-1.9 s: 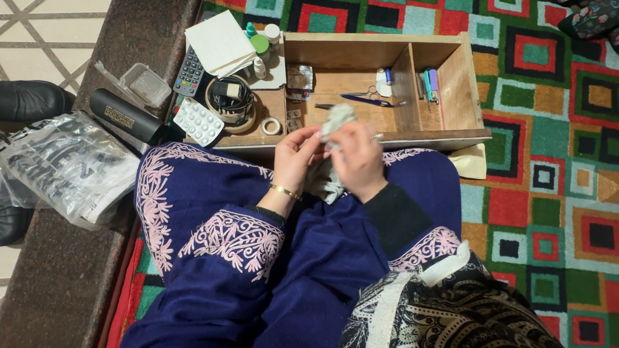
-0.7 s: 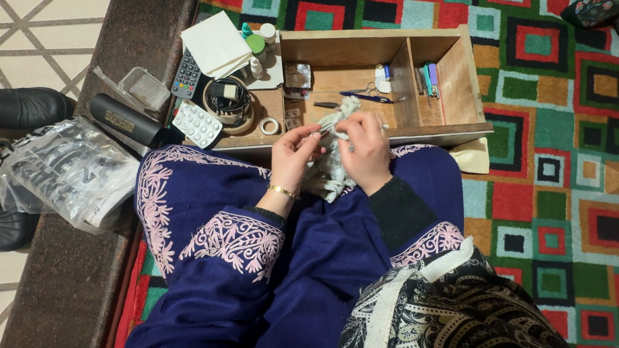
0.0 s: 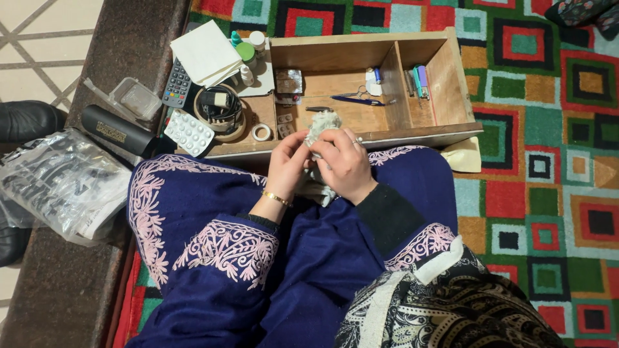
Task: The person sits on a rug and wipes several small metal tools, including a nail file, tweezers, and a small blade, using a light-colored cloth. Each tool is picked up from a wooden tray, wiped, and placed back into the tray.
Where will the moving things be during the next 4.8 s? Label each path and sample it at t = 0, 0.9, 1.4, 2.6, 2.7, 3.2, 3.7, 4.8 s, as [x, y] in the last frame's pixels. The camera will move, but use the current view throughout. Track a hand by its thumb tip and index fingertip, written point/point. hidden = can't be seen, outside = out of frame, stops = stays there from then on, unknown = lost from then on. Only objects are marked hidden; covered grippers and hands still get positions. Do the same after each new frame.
light-colored cloth: [320, 150] [319, 168] [327, 164] [332, 168] [328, 173] [326, 165] [333, 163] [339, 157]
red and silver nail clipper: hidden hidden [311, 145] [319, 137] [319, 136] [320, 144] hidden [343, 127]
left hand: [310, 141]/[311, 133] [305, 139]/[313, 141] [320, 149]/[318, 134] [317, 149]/[319, 147] [310, 147]/[310, 149] [305, 145]/[311, 157] [311, 145]/[315, 163] [320, 152]/[320, 143]
right hand: [319, 148]/[313, 148] [330, 145]/[317, 131] [345, 139]/[330, 126] [328, 152]/[333, 129] [318, 162]/[322, 137] [315, 174]/[317, 139] [319, 162]/[325, 133] [326, 149]/[337, 123]

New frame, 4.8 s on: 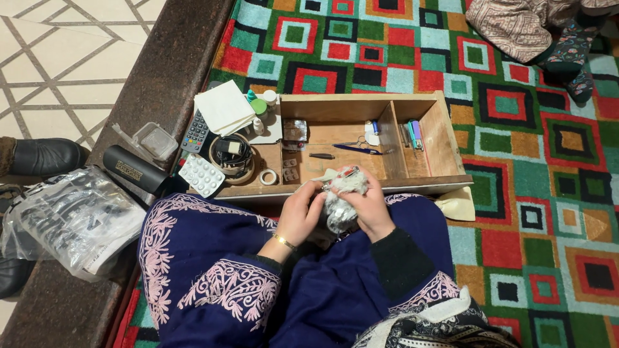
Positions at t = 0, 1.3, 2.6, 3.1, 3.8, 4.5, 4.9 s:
light-colored cloth: [341, 200] [334, 202] [333, 226] stops
red and silver nail clipper: [346, 173] [314, 178] [375, 111] [405, 127] [401, 131] [405, 128] [406, 135]
left hand: [325, 195]/[324, 187] [308, 183]/[308, 178] [325, 196]/[315, 172] [333, 200]/[333, 187] stops
right hand: [329, 193]/[341, 169] [330, 191]/[337, 171] [384, 123]/[384, 118] [401, 134]/[408, 139] [402, 153]/[400, 150] [405, 149]/[399, 131] [413, 158]/[415, 169]

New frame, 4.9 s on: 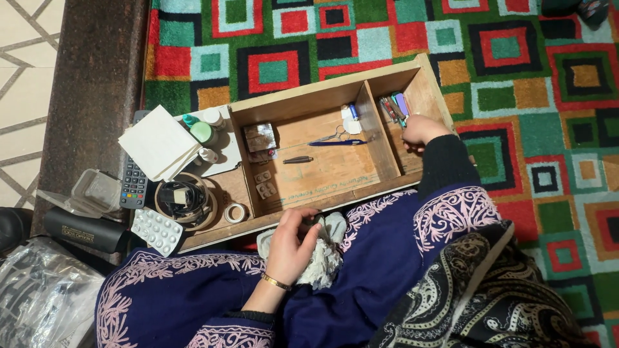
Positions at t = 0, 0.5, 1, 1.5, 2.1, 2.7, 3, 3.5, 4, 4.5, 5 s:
light-colored cloth: [324, 253] [324, 253] [324, 253] [324, 253] [324, 253] [324, 253] [320, 258] [333, 216] [317, 237] [311, 243] [311, 244]
dark metal tweezers: [299, 159] [299, 159] [299, 159] [296, 161] [317, 161] [297, 197] [285, 190] [302, 209] [295, 213] [287, 217] [286, 219]
left hand: [319, 227]/[316, 213] [320, 225]/[317, 212] [323, 227]/[323, 219] [328, 230]/[326, 224] [313, 220]/[301, 202] [289, 202]/[283, 190] [276, 202]/[270, 192] [298, 215]/[292, 203] [296, 223]/[293, 213] [282, 221]/[278, 211] [283, 222]/[279, 213]
right hand: [404, 138]/[408, 149] [403, 141]/[408, 149] [330, 140]/[332, 139] [306, 166]/[308, 158] [313, 170]/[314, 165] [294, 207]/[293, 206] [317, 277]/[299, 251] [340, 183]/[334, 181] [301, 220]/[312, 202] [302, 222]/[299, 213] [302, 221]/[299, 213]

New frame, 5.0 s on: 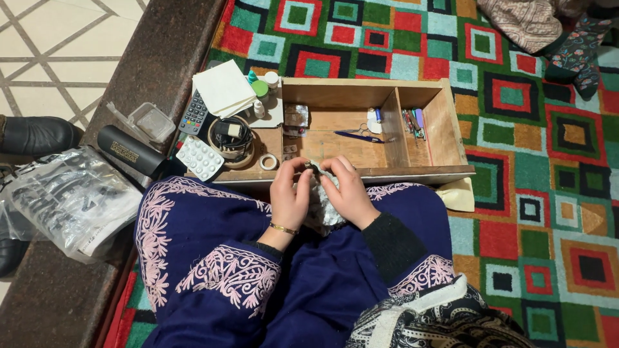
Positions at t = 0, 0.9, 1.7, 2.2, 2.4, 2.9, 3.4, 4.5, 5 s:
right hand: [322, 177]/[321, 170] [323, 178]/[322, 171] [324, 175]/[323, 169] [321, 179]/[319, 172] [321, 182]/[319, 176] [322, 173]/[325, 168] [318, 177]/[317, 172] [309, 179]/[313, 170] [319, 178]/[320, 165]

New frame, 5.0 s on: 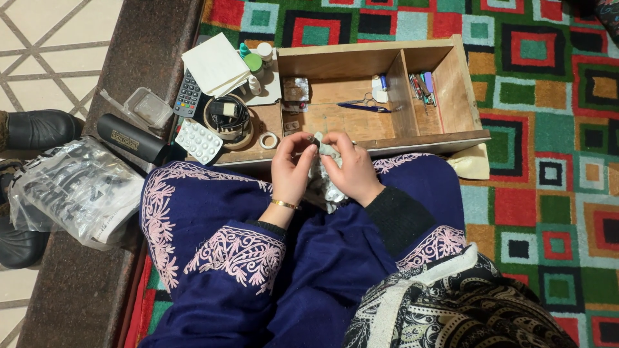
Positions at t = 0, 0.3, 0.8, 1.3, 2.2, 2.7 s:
light-colored cloth: [326, 178] [326, 179] [327, 182] [328, 176] [348, 163] [351, 168]
dark metal tweezers: [313, 142] [312, 142] [320, 150] [302, 133] [438, 48] hidden
left hand: [313, 146]/[309, 135] [318, 146]/[314, 137] [322, 149]/[316, 143] [292, 137]/[288, 132] [349, 172]/[343, 154] [351, 177]/[344, 159]
right hand: [324, 156]/[324, 142] [328, 153]/[322, 141] [326, 149]/[318, 141] [333, 144]/[335, 137] [440, 57]/[439, 61] [417, 95]/[415, 88]

